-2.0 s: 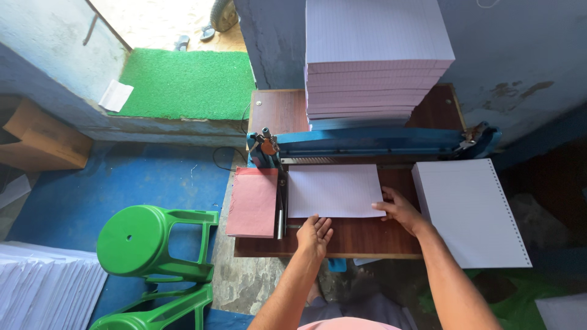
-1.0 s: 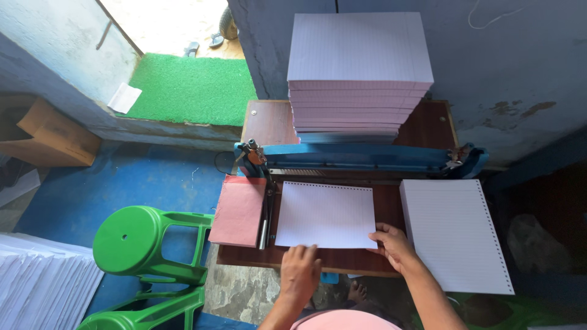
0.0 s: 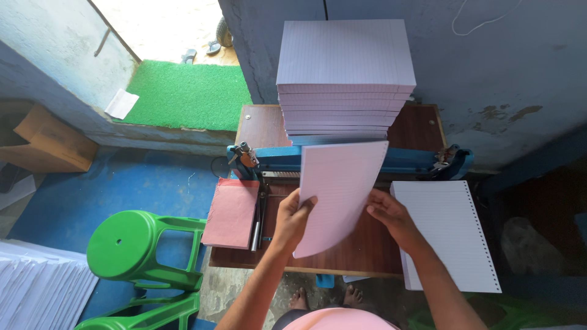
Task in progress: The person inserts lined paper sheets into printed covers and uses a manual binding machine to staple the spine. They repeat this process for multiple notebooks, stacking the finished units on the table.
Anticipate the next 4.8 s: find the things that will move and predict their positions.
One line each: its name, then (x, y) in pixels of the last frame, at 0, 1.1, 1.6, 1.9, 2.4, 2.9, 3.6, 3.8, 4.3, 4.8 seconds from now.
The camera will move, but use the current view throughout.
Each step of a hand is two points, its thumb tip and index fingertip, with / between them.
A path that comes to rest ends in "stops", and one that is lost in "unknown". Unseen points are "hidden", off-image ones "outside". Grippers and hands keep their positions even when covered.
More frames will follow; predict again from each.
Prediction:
bunch of white lined sheets: (338, 194) (437, 238) (441, 240) (443, 240) (442, 239) (444, 238) (443, 233) stops
left hand: (314, 198)/(320, 190) (400, 227)/(396, 225) (402, 231)/(393, 224) (403, 231)/(394, 224) (421, 236)/(406, 230) (424, 237)/(406, 232) (374, 179)/(365, 174) (367, 178)/(361, 175) (357, 177)/(359, 175) (358, 136)/(367, 134)
right hand: (370, 208)/(367, 193) (471, 242)/(470, 236) (474, 245)/(477, 236) (475, 244)/(480, 236) (480, 224)/(478, 230) (475, 225)/(474, 236) (416, 111)/(424, 85) (397, 94)/(397, 74) (404, 80)/(402, 74) (403, 72)/(405, 64)

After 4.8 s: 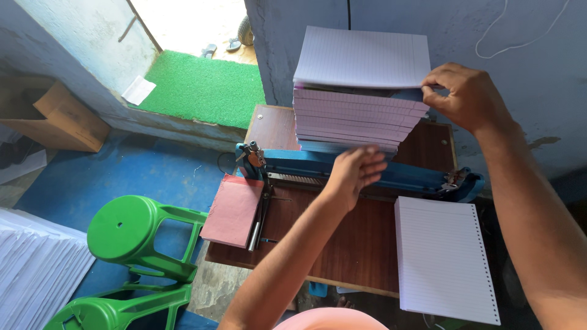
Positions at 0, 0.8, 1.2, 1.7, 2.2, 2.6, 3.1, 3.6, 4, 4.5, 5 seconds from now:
lined sheets with purple printed cover: (363, 59) (368, 72) (371, 71) (361, 54) (369, 33) (351, 94) (317, 203) (329, 219) (332, 215) (335, 212) (336, 208)
left hand: (370, 148)/(378, 148) (345, 91)/(354, 97) (345, 85)/(353, 90) (338, 69)/(347, 71) (342, 39)/(355, 41) (310, 103)/(325, 109) (291, 206)/(300, 213) (313, 220)/(309, 227) (286, 210)/(286, 199) (288, 207)/(287, 198) (290, 205)/(292, 201)
right hand: (423, 90)/(425, 82) (428, 112)/(431, 106) (444, 102)/(436, 88) (425, 78)/(420, 71) (454, 47)/(445, 38) (446, 116)/(442, 101) (385, 221)/(380, 207) (380, 229)/(377, 219) (382, 223)/(380, 212) (386, 220)/(383, 209) (381, 215)/(379, 207)

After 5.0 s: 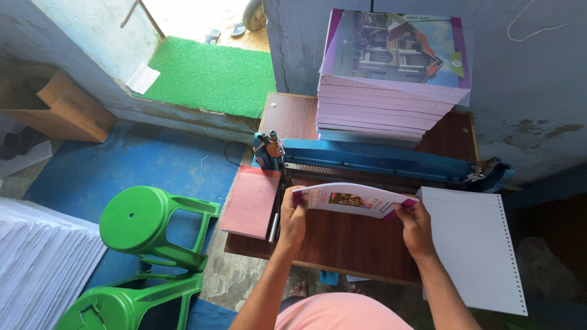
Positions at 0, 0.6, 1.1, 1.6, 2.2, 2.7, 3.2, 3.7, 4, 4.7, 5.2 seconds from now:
lined sheets with purple printed cover: (353, 199) (353, 199) (353, 198) (359, 195) (348, 214) (349, 204) (346, 202) (335, 201) (334, 201) (337, 204) (345, 203)
left hand: (305, 195)/(307, 192) (305, 191)/(306, 190) (303, 192)/(303, 189) (305, 194)/(309, 187) (302, 222)/(308, 218) (297, 212)/(309, 203) (287, 212)/(294, 185) (325, 225)/(324, 227) (319, 217)/(315, 222) (316, 219)/(316, 225) (320, 225)/(323, 225)
right hand: (398, 205)/(395, 197) (400, 200)/(398, 193) (412, 201)/(411, 197) (426, 199)/(417, 198) (402, 238)/(399, 234) (398, 226)/(396, 225) (391, 223)/(389, 221) (381, 223)/(381, 218) (378, 217)/(382, 213) (374, 210)/(378, 210) (375, 204)/(389, 208)

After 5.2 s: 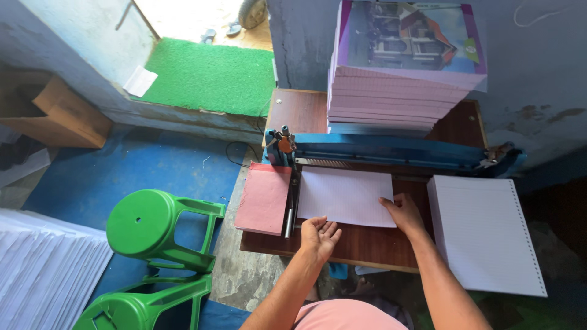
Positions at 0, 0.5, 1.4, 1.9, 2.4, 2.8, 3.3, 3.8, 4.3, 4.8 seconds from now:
lined sheets with purple printed cover: (347, 196) (349, 196) (348, 198) (347, 199) (341, 199) (341, 211) (347, 206) (366, 185) (422, 222) (465, 241)
left hand: (323, 219)/(326, 219) (326, 219)/(330, 217) (324, 221)/(328, 219) (322, 222)/(326, 220) (315, 219)/(318, 220) (323, 245)/(323, 249) (341, 235)/(353, 216) (338, 183)/(344, 178) (391, 218)/(392, 214) (437, 231)/(430, 227)
right hand: (376, 196)/(390, 199) (378, 193)/(394, 199) (377, 196)/(391, 201) (387, 200)/(390, 197) (383, 209)/(384, 200) (385, 226)/(383, 222) (397, 212)/(394, 210) (395, 213)/(391, 199) (458, 246)/(458, 239) (496, 264)/(502, 258)

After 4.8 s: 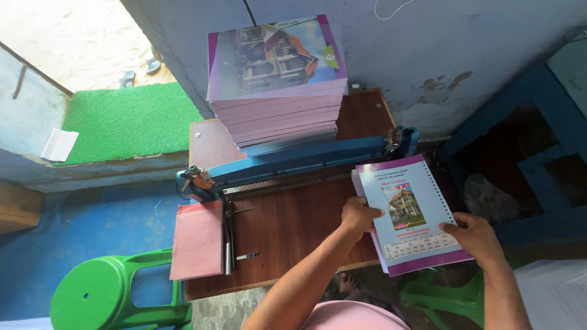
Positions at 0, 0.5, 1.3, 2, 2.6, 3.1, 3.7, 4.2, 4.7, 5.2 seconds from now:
left hand: (382, 213)/(377, 210) (380, 214)/(374, 209) (380, 211)/(373, 209) (393, 209)/(382, 201) (394, 209)/(369, 207) (395, 218)/(390, 223) (367, 211)/(363, 214) (329, 192)/(330, 192) (320, 202)/(319, 201) (321, 206)/(317, 207)
right hand: (443, 227)/(447, 219) (440, 227)/(447, 212) (439, 224)/(447, 211) (446, 196)/(439, 210) (444, 197)/(431, 210) (447, 196)/(441, 204) (432, 168)/(444, 157) (322, 100)/(318, 82) (320, 78)/(316, 71) (320, 81)/(317, 73)

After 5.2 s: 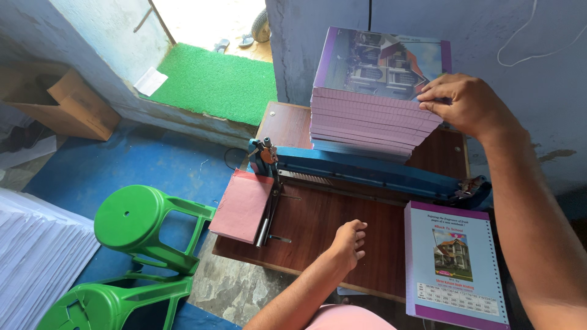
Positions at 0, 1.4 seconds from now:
left hand: (364, 226)/(357, 225) (369, 174)/(376, 172)
right hand: (421, 108)/(420, 99) (429, 92)/(433, 90)

